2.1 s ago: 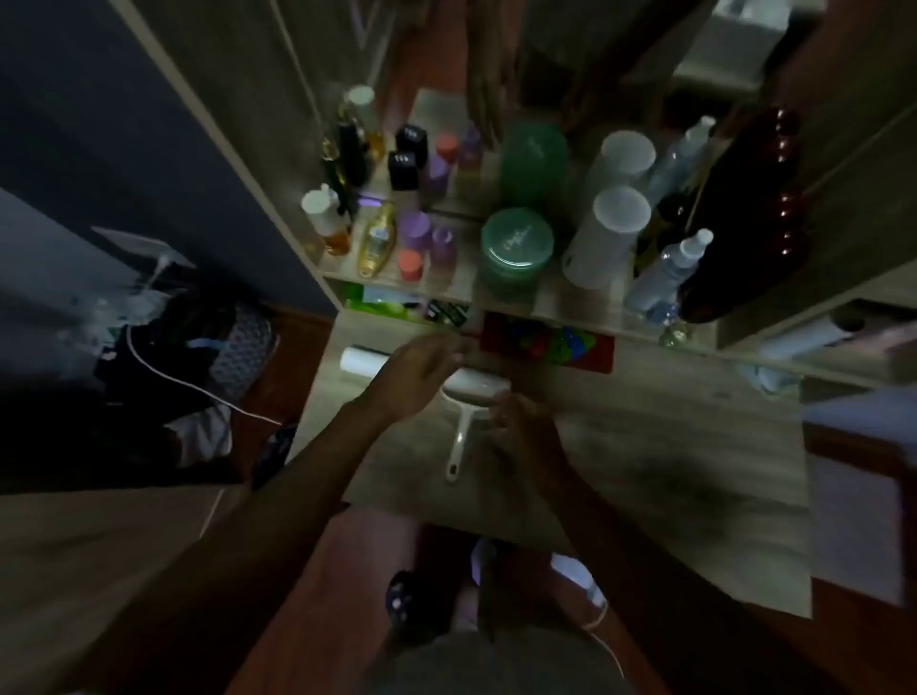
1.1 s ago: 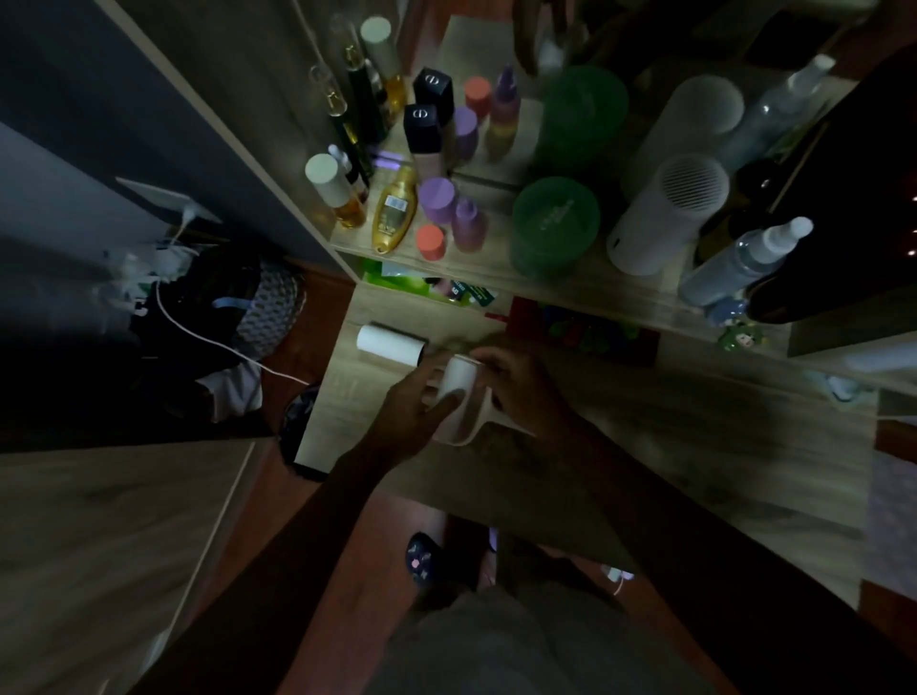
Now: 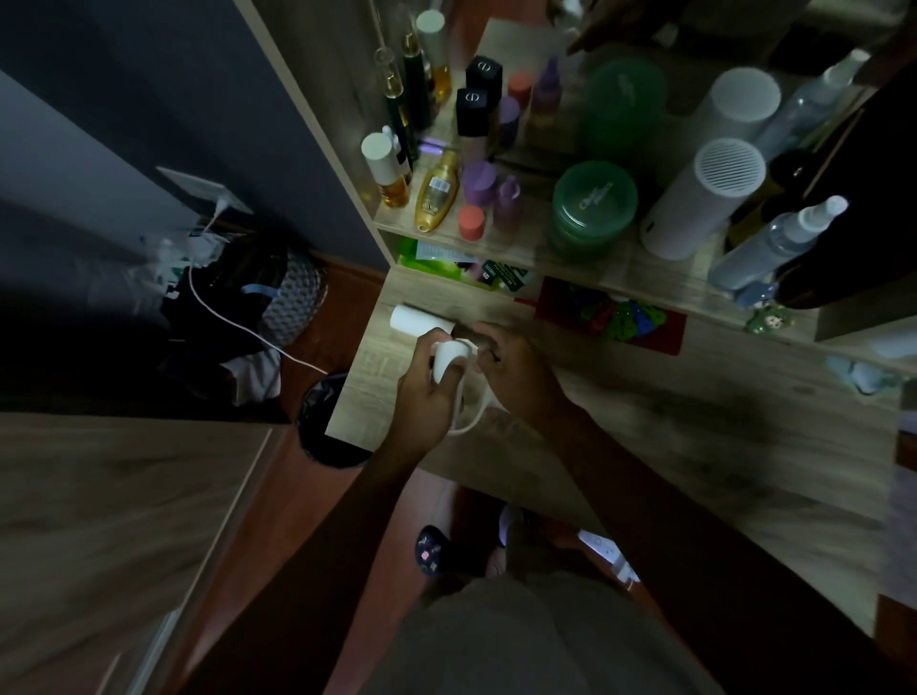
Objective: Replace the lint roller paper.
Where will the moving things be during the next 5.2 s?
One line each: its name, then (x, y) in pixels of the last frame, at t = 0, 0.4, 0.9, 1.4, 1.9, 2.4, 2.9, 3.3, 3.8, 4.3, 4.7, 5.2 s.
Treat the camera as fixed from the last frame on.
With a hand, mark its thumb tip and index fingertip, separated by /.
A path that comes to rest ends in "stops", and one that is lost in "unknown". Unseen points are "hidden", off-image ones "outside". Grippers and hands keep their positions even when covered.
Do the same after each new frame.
white lint roller handle: (489, 397) (496, 397) (504, 404) (522, 407) (535, 412) (543, 411) (551, 402) stops
thin white lint paper roll: (449, 371) (457, 370) (463, 371) (455, 369) (458, 372) (464, 372) (469, 376) (475, 379) (481, 379) (476, 380) (450, 372) (429, 358)
round white roller end cap: hidden hidden hidden hidden hidden hidden hidden hidden hidden (504, 353) (491, 338) (485, 340)
left hand: (458, 356)/(451, 338) (468, 354)/(457, 334) (470, 352)/(459, 333) (461, 347)/(450, 326) (466, 352)/(444, 338) (473, 353)/(458, 334) (489, 365)/(464, 359) (484, 375)/(474, 363) (493, 378)/(483, 360) (487, 376)/(474, 362) (448, 348)/(458, 368) (419, 328)/(439, 348)
right hand: (483, 349)/(478, 323) (494, 349)/(489, 328) (505, 358)/(505, 334) (518, 366)/(510, 359) (528, 375)/(525, 379) (522, 358)/(520, 356) (484, 351)/(477, 343) (489, 360)/(484, 353) (497, 361)/(492, 355) (496, 357)/(506, 354) (493, 343)/(499, 332) (488, 340)/(494, 327)

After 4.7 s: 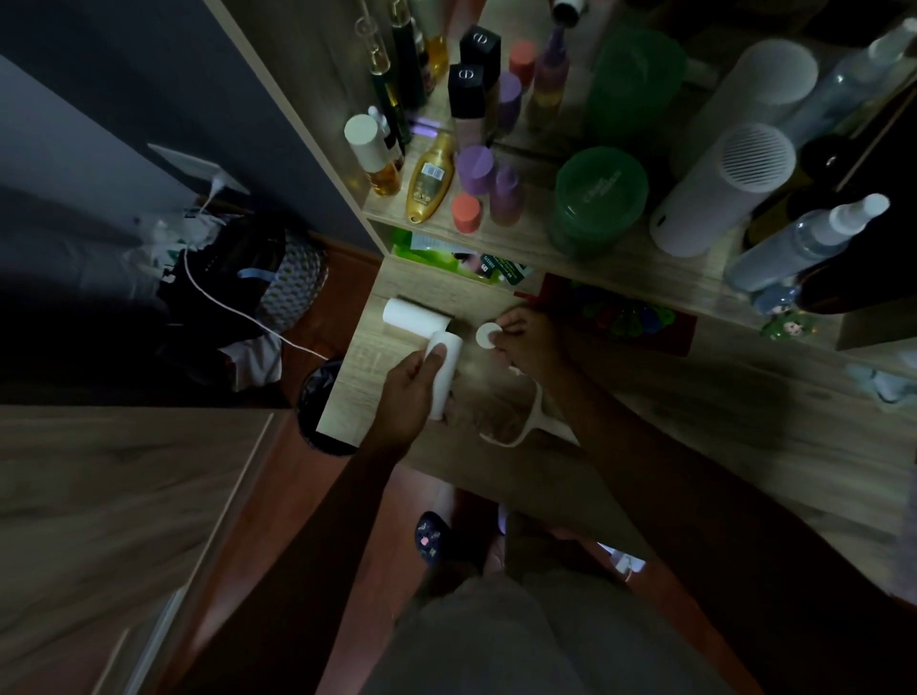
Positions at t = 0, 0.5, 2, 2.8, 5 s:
thin white lint paper roll: (443, 373) (421, 358) (418, 331) (426, 341) hidden
round white roller end cap: hidden hidden (465, 361) (535, 352) hidden
left hand: (441, 349)/(451, 368) (409, 328)/(432, 347) (410, 315)/(411, 321) (424, 331)/(393, 323) unknown
right hand: (490, 340)/(497, 328) (486, 336)/(493, 322) (448, 375)/(475, 360) (539, 357)/(541, 357) unknown

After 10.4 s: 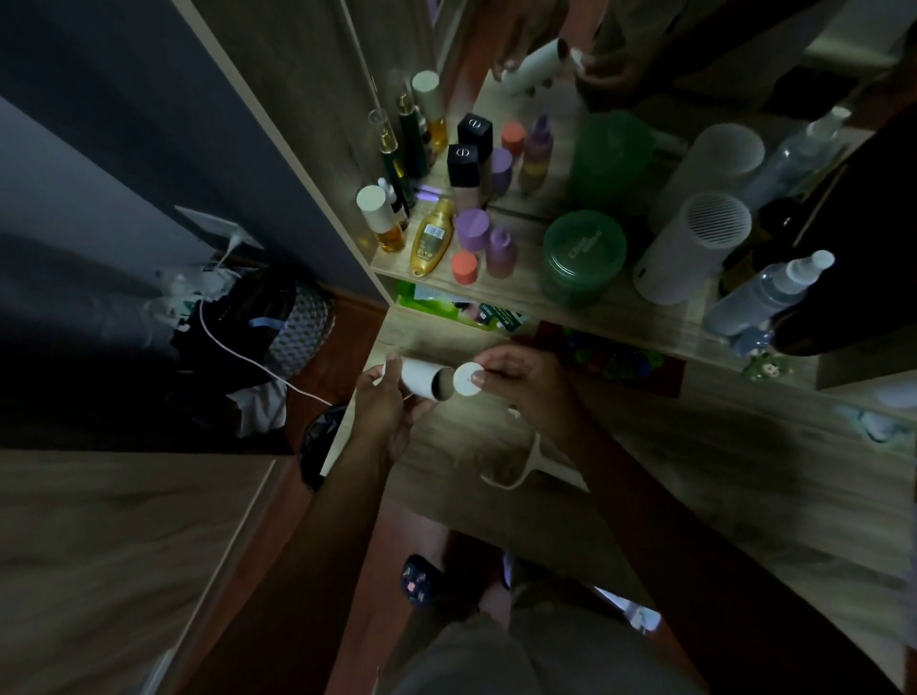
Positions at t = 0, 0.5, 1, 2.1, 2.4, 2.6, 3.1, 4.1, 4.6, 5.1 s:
white lint roller handle: (537, 460) (537, 460) (537, 460) (536, 458) (529, 443) (526, 414) (499, 400) (495, 410) (498, 402) (486, 415)
white lint paper roll: (417, 377) (427, 370) (432, 357) (437, 360) (430, 363) (423, 367) (436, 388) (437, 396) (437, 389) (437, 407)
round white roller end cap: (467, 378) (453, 380) (463, 376) (467, 389) (459, 391) (449, 396) hidden hidden hidden hidden
left hand: (396, 353)/(403, 367) (398, 344)/(407, 357) (448, 361)/(418, 337) (467, 407)/(421, 334) (461, 415)/(410, 335) (447, 420)/(407, 334) (431, 454)/(425, 351) (439, 381)/(429, 356) (437, 376)/(427, 349) (444, 396)/(436, 360)
right hand: (478, 380)/(480, 368) (464, 380)/(469, 369) (467, 377)/(477, 371) (530, 423)/(540, 427) (523, 404)/(521, 416) (513, 366)/(511, 384) (478, 341)/(482, 352) (481, 348)/(485, 359) (483, 345)/(479, 355) (471, 355)/(470, 371)

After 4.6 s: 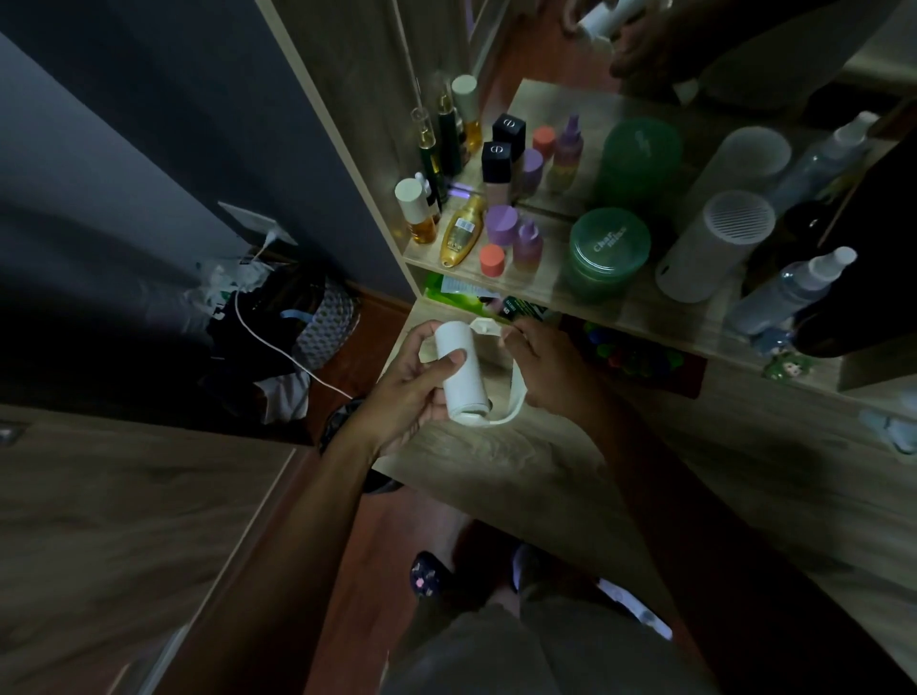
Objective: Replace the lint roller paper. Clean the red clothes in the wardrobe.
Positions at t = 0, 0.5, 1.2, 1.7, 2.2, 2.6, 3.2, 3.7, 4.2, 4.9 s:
white lint roller handle: (519, 384) (507, 396) (497, 375) (460, 350) (353, 312) (278, 293) outside outside outside outside
white lint paper roll: (461, 370) (460, 386) (454, 368) (410, 347) (299, 309) (240, 284) outside outside outside outside
wooden sliding wardrobe door: (117, 537) (117, 537) (117, 537) (117, 537) (117, 537) (117, 537) (117, 537) (117, 537) outside outside
left hand: (462, 356)/(454, 332) (468, 375)/(462, 342) (456, 369)/(440, 300) (420, 345)/(392, 260) (313, 313)/(243, 197) (246, 291)/(179, 181) outside outside outside outside
right hand: (507, 330)/(503, 341) (495, 339)/(493, 356) (487, 320)/(484, 326) (443, 287)/(437, 285) (335, 226)/(322, 221) (261, 212)/(246, 197) outside/(12, 395) outside outside outside

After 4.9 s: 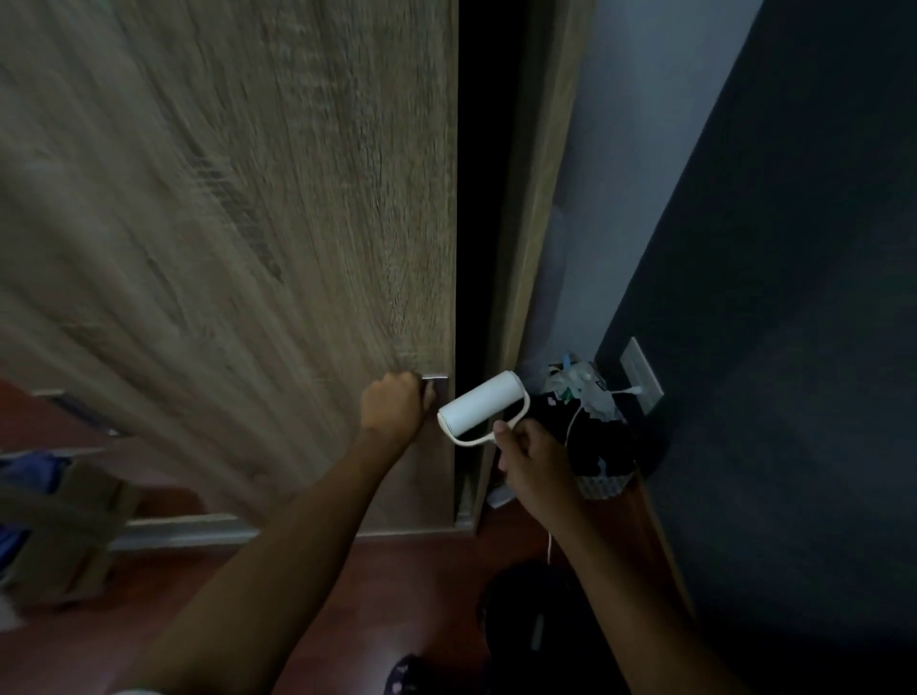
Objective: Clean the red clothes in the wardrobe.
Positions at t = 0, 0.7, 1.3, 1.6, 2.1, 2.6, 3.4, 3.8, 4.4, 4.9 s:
white lint roller handle: (499, 434) (318, 355) (159, 303) (120, 290) (137, 265) (202, 219) (226, 302) (183, 166) (233, 242) (232, 254)
white lint paper roll: (481, 403) (292, 329) (118, 279) (76, 267) (99, 231) (163, 186) (187, 296) (130, 139) (196, 231) (196, 242)
wooden sliding wardrobe door: (258, 258) outside outside outside outside outside stops
red long-sleeved top: hidden (276, 224) (276, 224) (276, 224) (276, 224) (275, 242) (234, 244) (229, 251) (219, 235) (222, 235)
left hand: (430, 383)/(409, 393) (141, 257)/(33, 219) outside outside outside (128, 215)/(139, 220) (61, 184)/(101, 191) (70, 181)/(129, 206) (68, 175)/(126, 215) (80, 183)/(132, 198)
right hand: (498, 423)/(502, 452) (310, 363)/(325, 381) (150, 311)/(157, 340) (109, 301)/(123, 333) (118, 277)/(131, 299) (195, 230)/(193, 251) (227, 310)/(217, 318) (187, 182)/(181, 199) (247, 259)/(249, 267) (243, 271)/(237, 273)

